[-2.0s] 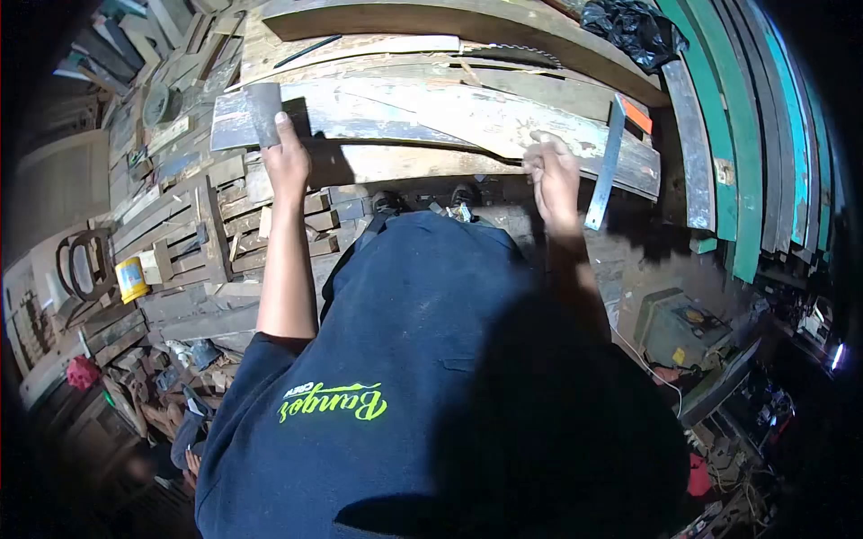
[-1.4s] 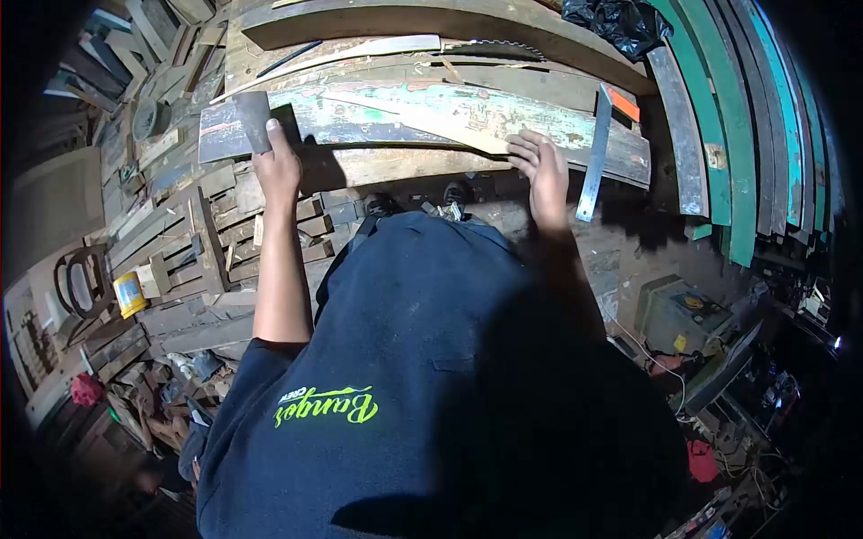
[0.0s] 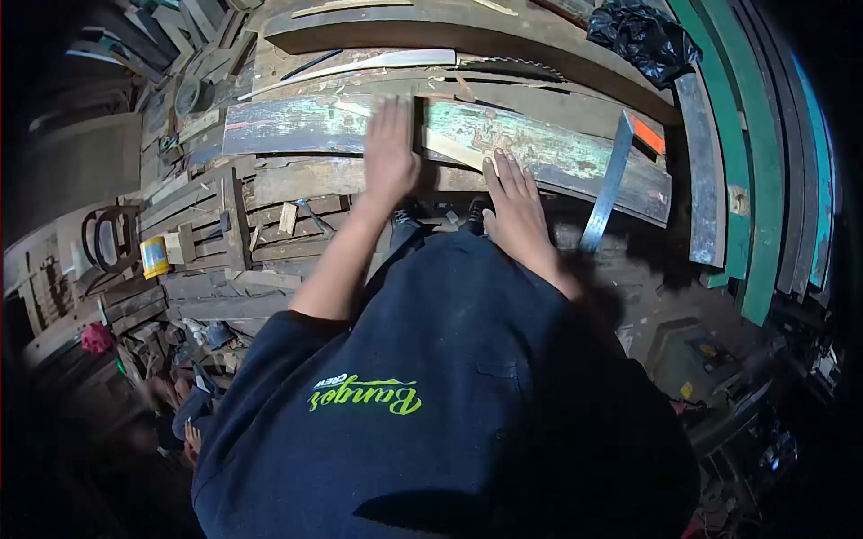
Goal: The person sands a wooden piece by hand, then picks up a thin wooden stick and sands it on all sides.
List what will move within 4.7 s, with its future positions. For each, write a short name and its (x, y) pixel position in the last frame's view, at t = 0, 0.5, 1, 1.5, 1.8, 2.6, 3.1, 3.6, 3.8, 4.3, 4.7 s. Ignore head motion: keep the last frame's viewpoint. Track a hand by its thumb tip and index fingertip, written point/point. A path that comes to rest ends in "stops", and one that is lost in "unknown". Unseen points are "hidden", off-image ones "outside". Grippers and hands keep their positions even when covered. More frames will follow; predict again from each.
folded gray sandpaper: (395, 124) (439, 129) (447, 137) (433, 130) (459, 141) (379, 109) (377, 109) (382, 115) (383, 121) (433, 143) (467, 175)
knife-shaped pale wooden stick: (438, 141) (469, 156) (469, 162) (467, 157) (480, 159) (461, 153) (460, 152) (442, 148) (440, 145) (468, 153) (444, 142)
left hand: (403, 150)/(401, 100) (446, 170)/(449, 117) (443, 180)/(460, 125) (433, 169)/(443, 117) (458, 183)/(466, 129) (404, 124)/(385, 96) (404, 123)/(383, 98) (402, 130)/(389, 99) (390, 138)/(385, 103) (425, 172)/(432, 128) (448, 187)/(461, 150)
right hand: (491, 210)/(491, 161) (500, 200)/(491, 159) (495, 209)/(490, 161) (501, 200)/(492, 162) (508, 199)/(492, 163) (516, 182)/(496, 164) (514, 179)/(505, 161) (501, 177)/(498, 168) stops

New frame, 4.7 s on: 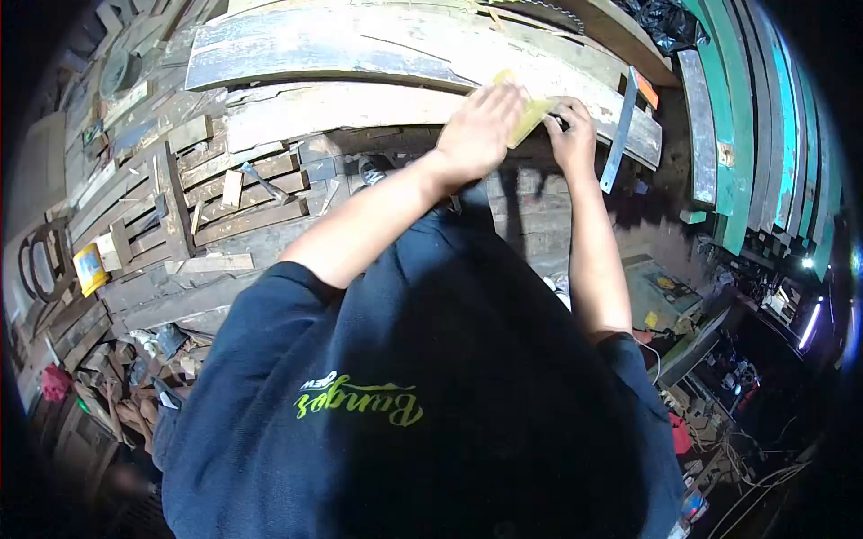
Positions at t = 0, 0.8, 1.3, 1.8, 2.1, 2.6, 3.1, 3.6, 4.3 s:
folded gray sandpaper: (519, 108) (321, 33) (241, 136) (246, 131) (346, 76) (387, 36) (417, 71) (368, 77) (375, 81)
knife-shaped pale wooden stick: (479, 74) (471, 67) (464, 62) (442, 57) (444, 75) (452, 87) (447, 84) (516, 88) (517, 86)
left hand: (495, 118)/(514, 82) (339, 43)/(321, 14) (238, 133)/(257, 123) (229, 133)/(247, 106) (362, 97)/(351, 66) (401, 59)/(405, 23) (417, 102)/(414, 68) (355, 76)/(386, 63) (399, 118)/(395, 76)
right hand: (547, 116)/(544, 104) (545, 115)/(544, 106) (518, 112)/(521, 83) (505, 112)/(500, 107) (486, 128)/(489, 120) (482, 134)/(487, 135) (483, 130)/(482, 135) (477, 94)/(474, 86) (461, 98)/(457, 90)

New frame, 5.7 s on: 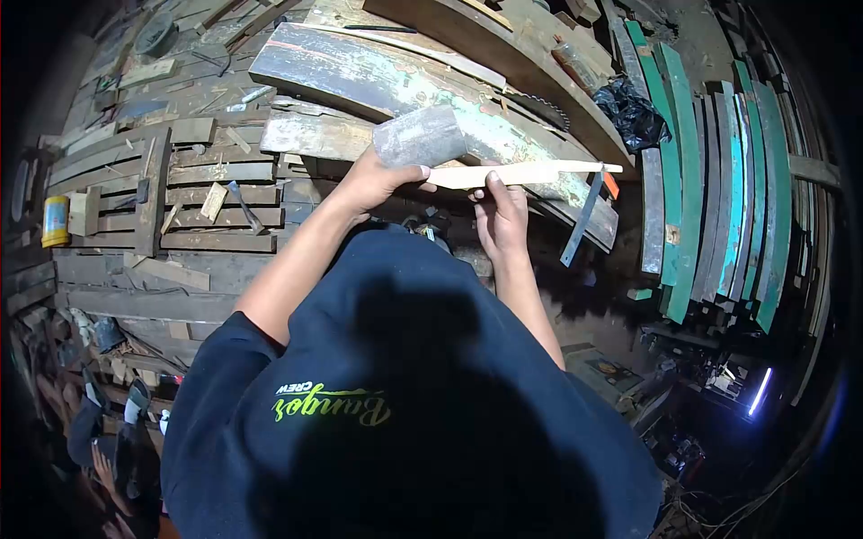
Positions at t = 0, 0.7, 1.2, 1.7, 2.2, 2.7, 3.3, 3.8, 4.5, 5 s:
folded gray sandpaper: (419, 139) (412, 133) (416, 136) (415, 138) (411, 141) (411, 142) (407, 150) (435, 174) (529, 151) (562, 174)
knife-shaped pale wooden stick: (526, 172) (518, 172) (522, 175) (532, 183) (548, 189) (559, 195) (555, 201) (581, 186) (537, 173) (552, 189)
left hand: (430, 169)/(428, 134) (423, 165)/(417, 132) (421, 164)/(419, 136) (418, 169)/(417, 146) (409, 162)/(413, 142) (408, 162)/(412, 144) (405, 173)/(409, 151) (431, 186)/(440, 172) (507, 156)/(549, 133) (538, 175)/(576, 153)
right hand: (493, 173)/(484, 163) (554, 173)/(543, 160) (592, 182)/(586, 174) (618, 195)/(619, 186) (638, 205)/(651, 190) (649, 224)/(663, 212) (656, 225)/(661, 206) (628, 183)/(602, 173) (549, 188)/(532, 192) (560, 199)/(542, 210)

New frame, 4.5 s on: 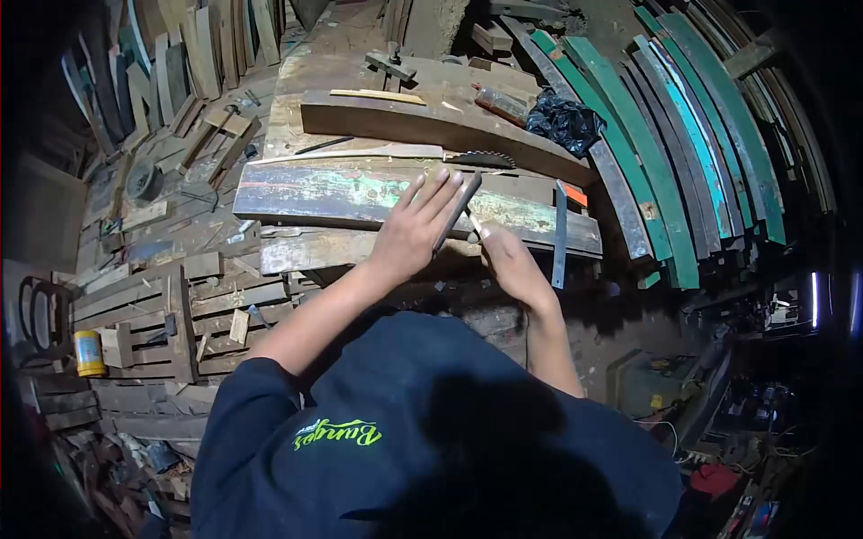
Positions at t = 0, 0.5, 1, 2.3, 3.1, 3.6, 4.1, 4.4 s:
folded gray sandpaper: (454, 209) (495, 214) (565, 209) (622, 202) (645, 183) (639, 154) (632, 174) (629, 169)
knife-shaped pale wooden stick: (473, 222) (497, 229) hidden hidden hidden (598, 111) (605, 123) (607, 113)
left hand: (440, 221)/(463, 187) (476, 224)/(499, 190) (552, 220)/(573, 190) (620, 215)/(633, 182) (643, 203)/(656, 172) (645, 181)/(650, 146) (637, 189)/(641, 153) (634, 182)/(637, 144)
right hand: (487, 231)/(478, 240) (506, 234)/(497, 250) (561, 227)/(558, 244) (619, 220)/(613, 225) (634, 215)/(623, 203) (625, 207)/(612, 199) (627, 198)/(615, 183) (627, 189)/(613, 166)

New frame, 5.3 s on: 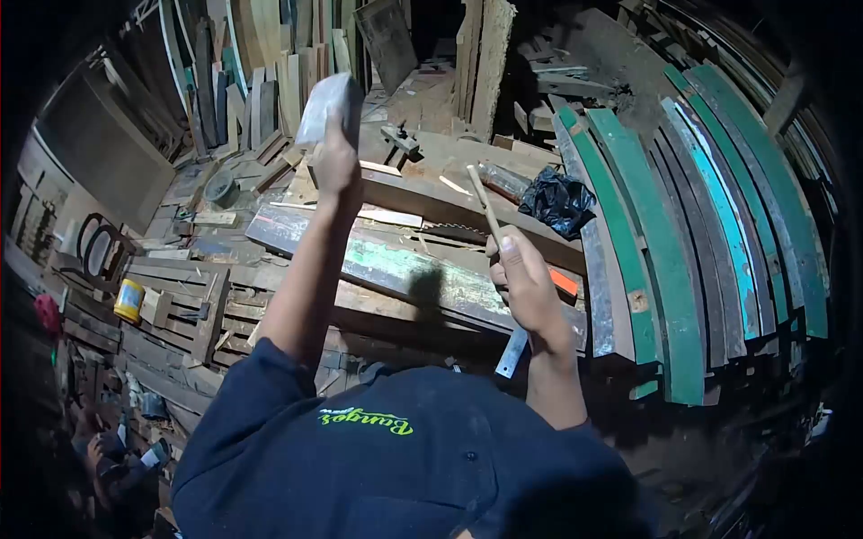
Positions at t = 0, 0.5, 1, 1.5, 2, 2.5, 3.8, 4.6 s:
folded gray sandpaper: (329, 112) (369, 226) (386, 230) (394, 208) (406, 224) (410, 221) (412, 227) (379, 220)
knife-shaped pale wooden stick: (496, 236) (463, 245) (460, 259) (446, 262) (440, 255) (440, 253) (433, 261) (412, 268)
left hand: (343, 127)/(337, 110) (398, 246)/(405, 233) (395, 245)/(410, 226) (366, 196)/(404, 183) (369, 197)/(408, 188) (370, 194)/(410, 187) (366, 194)/(413, 187) (349, 206)/(391, 198)
right hand: (503, 237)/(488, 255) (475, 242)/(458, 263) (464, 255)/(449, 268) (443, 271)/(451, 261) (441, 275)/(446, 258) (441, 274)/(449, 262) (435, 284)/(441, 271) (421, 285)/(423, 266)

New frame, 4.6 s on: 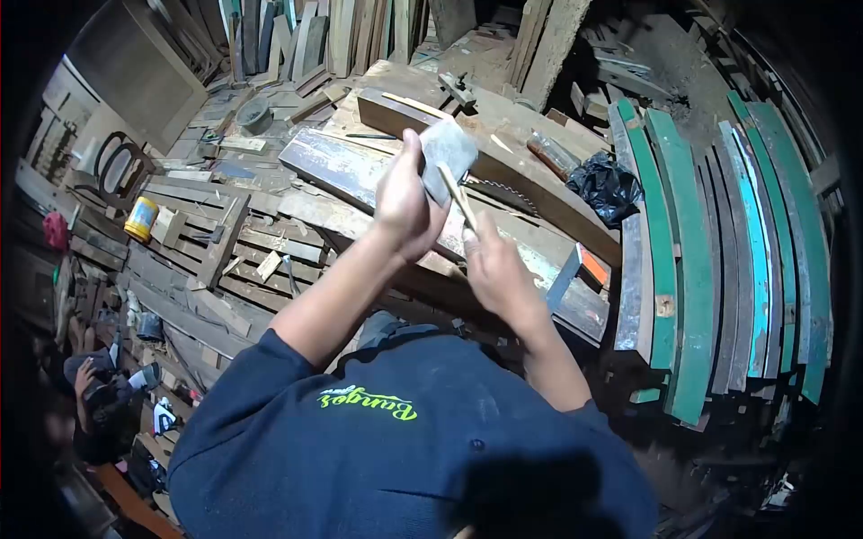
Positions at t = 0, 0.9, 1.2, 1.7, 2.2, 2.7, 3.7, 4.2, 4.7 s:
folded gray sandpaper: (445, 158) (474, 146) (488, 162) (458, 121) (412, 129) (375, 143) (338, 165) (314, 182) (284, 178)
knife-shaped pale wooden stick: (468, 216) (489, 214) (507, 200) (526, 218) (539, 242) (527, 224) (438, 183) (417, 190) (445, 248)
left hand: (416, 136)/(461, 138) (444, 118)/(484, 123) (453, 121)/(495, 130) (404, 87)/(457, 87) (367, 109)/(410, 98) (337, 133)/(381, 118) (310, 156)/(353, 150) (293, 170)/(322, 168) (279, 170)/(295, 169)
right hand: (474, 235)/(479, 216) (492, 228)/(497, 218) (501, 218)/(508, 214) (519, 217)/(511, 217) (550, 213)/(528, 225) (547, 177)/(528, 187) (508, 181)/(497, 178) (470, 221)/(466, 214) (491, 285)/(488, 277)

